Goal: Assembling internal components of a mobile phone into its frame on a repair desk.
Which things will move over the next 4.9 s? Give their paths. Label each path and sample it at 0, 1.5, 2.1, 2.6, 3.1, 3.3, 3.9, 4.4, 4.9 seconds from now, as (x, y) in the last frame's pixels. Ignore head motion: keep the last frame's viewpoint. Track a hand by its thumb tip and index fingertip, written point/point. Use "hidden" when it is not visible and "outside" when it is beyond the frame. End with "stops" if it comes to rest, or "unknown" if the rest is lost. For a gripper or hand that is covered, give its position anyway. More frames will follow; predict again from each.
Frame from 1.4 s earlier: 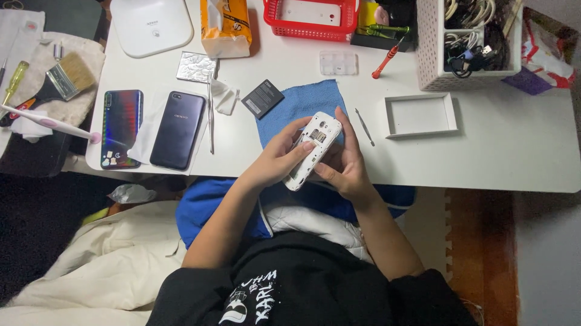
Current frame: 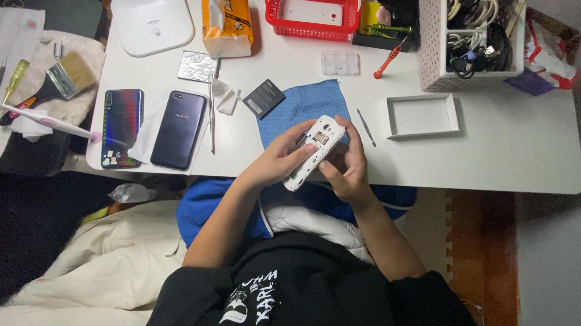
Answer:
white phone with back cover removed: (314, 153) (317, 163) (318, 164) (319, 169) (309, 147) (293, 127) (293, 124) (290, 121) (289, 120)
left hand: (316, 145)/(320, 119) (321, 157)/(326, 126) (320, 160)/(326, 128) (322, 172)/(327, 137) (303, 140)/(301, 111) (288, 123)/(278, 98) (292, 127)/(271, 99) (290, 124)/(266, 98) (288, 122)/(266, 100)
right hand: (323, 163)/(340, 122) (352, 150)/(349, 142) (351, 147)/(330, 123) (347, 147)/(337, 125) (339, 152)/(332, 114) (303, 172)/(306, 136) (300, 163)/(300, 140) (303, 159)/(305, 140) (298, 162)/(296, 158)

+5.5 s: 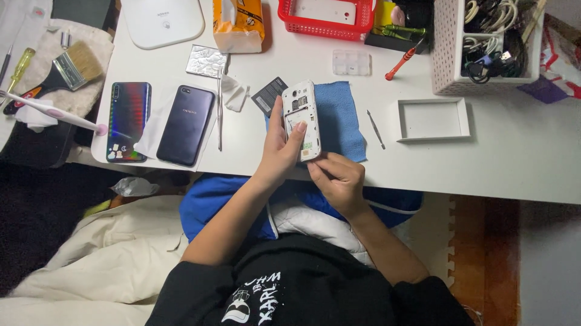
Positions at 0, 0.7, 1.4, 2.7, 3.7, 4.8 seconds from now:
right hand: (306, 163)/(306, 166) (306, 158)/(305, 162) (307, 159)/(308, 163) (307, 159)/(305, 163) (328, 148)/(322, 154) (312, 158)/(314, 163)

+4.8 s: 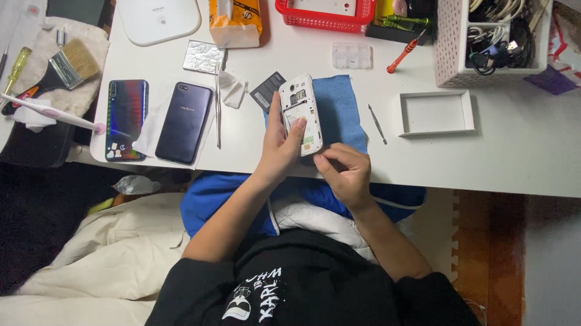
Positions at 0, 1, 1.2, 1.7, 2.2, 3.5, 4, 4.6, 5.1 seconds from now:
white phone with back cover removed: (300, 116) (301, 114) (301, 114) (298, 114) (296, 112) (308, 124) stops
left hand: (301, 119)/(274, 93) (302, 118)/(276, 89) (303, 118)/(276, 88) (294, 118)/(267, 92) (292, 117)/(265, 91) (309, 130)/(286, 92) stops
right hand: (312, 154)/(313, 160) (310, 155)/(308, 161) (309, 157)/(306, 160) (310, 153)/(311, 162) (314, 151)/(313, 158) (322, 147)/(320, 150) (324, 151)/(325, 151) (320, 157)/(321, 149) (312, 168)/(311, 155)

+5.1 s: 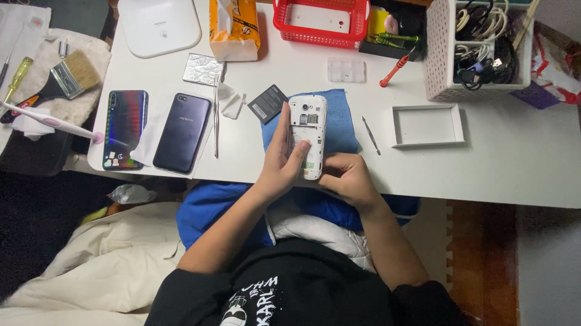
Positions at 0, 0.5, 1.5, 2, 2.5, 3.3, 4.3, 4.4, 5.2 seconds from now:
white phone with back cover removed: (307, 137) (302, 134) (297, 130) (292, 123) (293, 124) (298, 126) (298, 125) (298, 125) (303, 131)
left hand: (306, 142)/(284, 105) (301, 139)/(280, 104) (297, 135)/(272, 103) (286, 128)/(269, 103) (288, 128)/(279, 105) (295, 129)/(282, 105) (295, 127)/(276, 102) (296, 128)/(277, 103) (303, 136)/(284, 104)
right hand: (309, 178)/(308, 165) (315, 174)/(310, 161) (308, 174)/(308, 169) (306, 163)/(301, 165) (303, 160)/(298, 139) (314, 163)/(309, 146) (308, 154)/(308, 166) (308, 154)/(315, 163) (317, 152)/(320, 156)

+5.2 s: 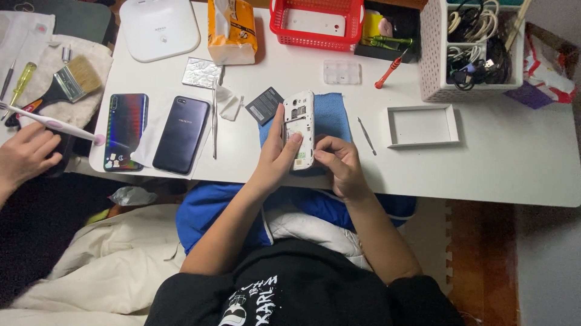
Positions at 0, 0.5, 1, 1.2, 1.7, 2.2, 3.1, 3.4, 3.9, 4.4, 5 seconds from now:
white phone with back cover removed: (299, 130) (299, 130) (295, 129) (296, 133) (302, 134) (302, 134) (313, 145) (313, 156) (311, 159) (312, 149) (313, 134)
left hand: (298, 135)/(280, 104) (297, 135)/(279, 105) (294, 133)/(272, 102) (292, 137)/(276, 103) (313, 150)/(287, 102) (319, 157)/(287, 104) (314, 158)/(303, 114) (295, 144)/(291, 110) (278, 138)/(290, 111) (256, 136)/(291, 110) (311, 152)/(285, 110)
right hand: (312, 150)/(315, 154) (314, 151)/(314, 157) (309, 157)/(311, 153) (297, 169)/(298, 131) (301, 170)/(299, 159) (303, 168)/(299, 155) (318, 167)/(336, 96) (321, 178)/(317, 125) (317, 178)/(327, 130) (334, 156)/(346, 129) (323, 153)/(343, 129)

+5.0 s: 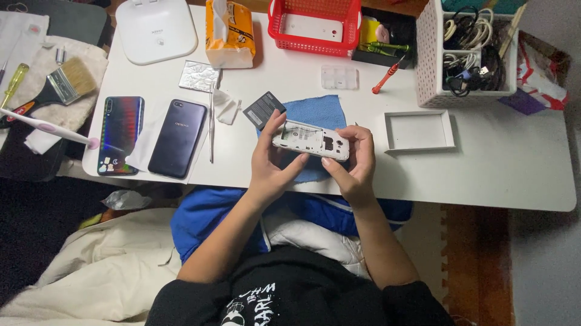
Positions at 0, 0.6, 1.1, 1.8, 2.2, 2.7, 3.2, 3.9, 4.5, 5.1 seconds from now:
left hand: (309, 158)/(283, 116) (305, 156)/(262, 115) (296, 152)/(267, 114) (278, 149)/(281, 121) (273, 149)/(282, 119) (294, 154)/(281, 119) (295, 155)/(278, 118) (294, 155)/(278, 119) (300, 158)/(278, 116) (281, 156)/(281, 125)
right hand: (321, 159)/(341, 136) (322, 159)/(340, 134) (329, 156)/(344, 132) (325, 157)/(331, 134) (319, 165)/(329, 133) (313, 165)/(317, 138) (313, 163)/(316, 135) (312, 165)/(316, 135) (307, 167)/(321, 130) (306, 168)/(330, 121)

